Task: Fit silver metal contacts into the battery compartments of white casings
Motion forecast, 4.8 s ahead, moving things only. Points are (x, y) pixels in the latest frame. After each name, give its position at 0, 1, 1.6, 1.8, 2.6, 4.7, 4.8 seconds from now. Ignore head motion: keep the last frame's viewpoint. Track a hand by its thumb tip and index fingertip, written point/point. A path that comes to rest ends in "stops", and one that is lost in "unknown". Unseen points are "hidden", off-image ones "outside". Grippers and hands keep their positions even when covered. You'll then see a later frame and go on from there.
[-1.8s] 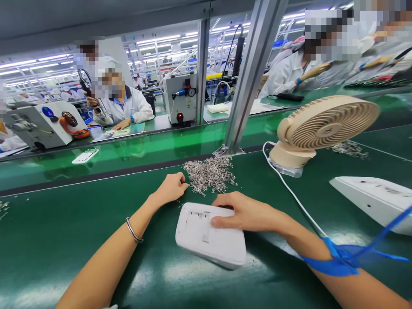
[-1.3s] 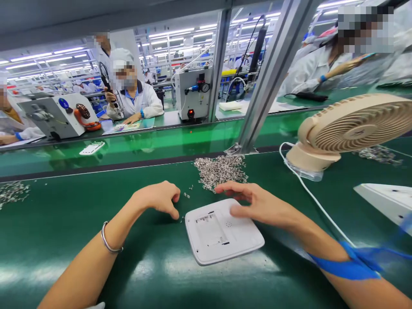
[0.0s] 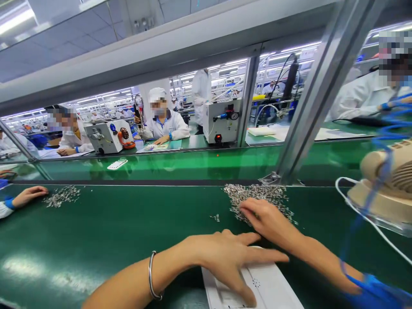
white plastic casing: (250, 285) (264, 276) (256, 267) (259, 268) (245, 265) (141, 218) (141, 218)
white plastic casing: outside outside outside outside outside outside (340, 288)
small silver metal contact: hidden (253, 224) (271, 242) (266, 245) (261, 248) hidden hidden
left hand: (254, 306)/(281, 256) (248, 224)/(247, 240) (247, 246)/(239, 231) (255, 257)/(247, 234) outside/(261, 252) (196, 212)/(198, 207) (203, 218)/(214, 208)
right hand: (241, 208)/(237, 216) (258, 231)/(253, 236) (277, 240)/(276, 254) (273, 243)/(270, 257) (270, 245)/(263, 255) outside outside/(369, 287)

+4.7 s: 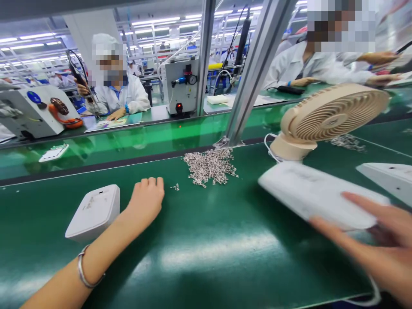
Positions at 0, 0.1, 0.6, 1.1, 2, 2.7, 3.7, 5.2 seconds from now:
white plastic casing: (319, 197) (258, 218) (200, 238) (200, 238) (216, 256) (195, 217) (191, 214) (193, 214)
pile of silver metal contacts: (210, 166) (210, 166) (205, 164) (196, 168) stops
small silver metal contact: hidden hidden hidden hidden hidden (210, 180) (200, 200) (204, 202)
left hand: (153, 190)/(157, 184) (162, 194)/(173, 181) (173, 188)/(172, 175) (178, 189)/(172, 180) (193, 240)/(211, 208) (185, 209)/(166, 204) (212, 239)/(203, 210) (213, 238)/(207, 211)
right hand: (319, 222)/(334, 196) (272, 244)/(274, 212) (204, 172)/(209, 160) (209, 167)/(206, 169) (196, 168)/(194, 170) (213, 185)/(213, 187) (206, 196)/(203, 204) (211, 199)/(206, 198)

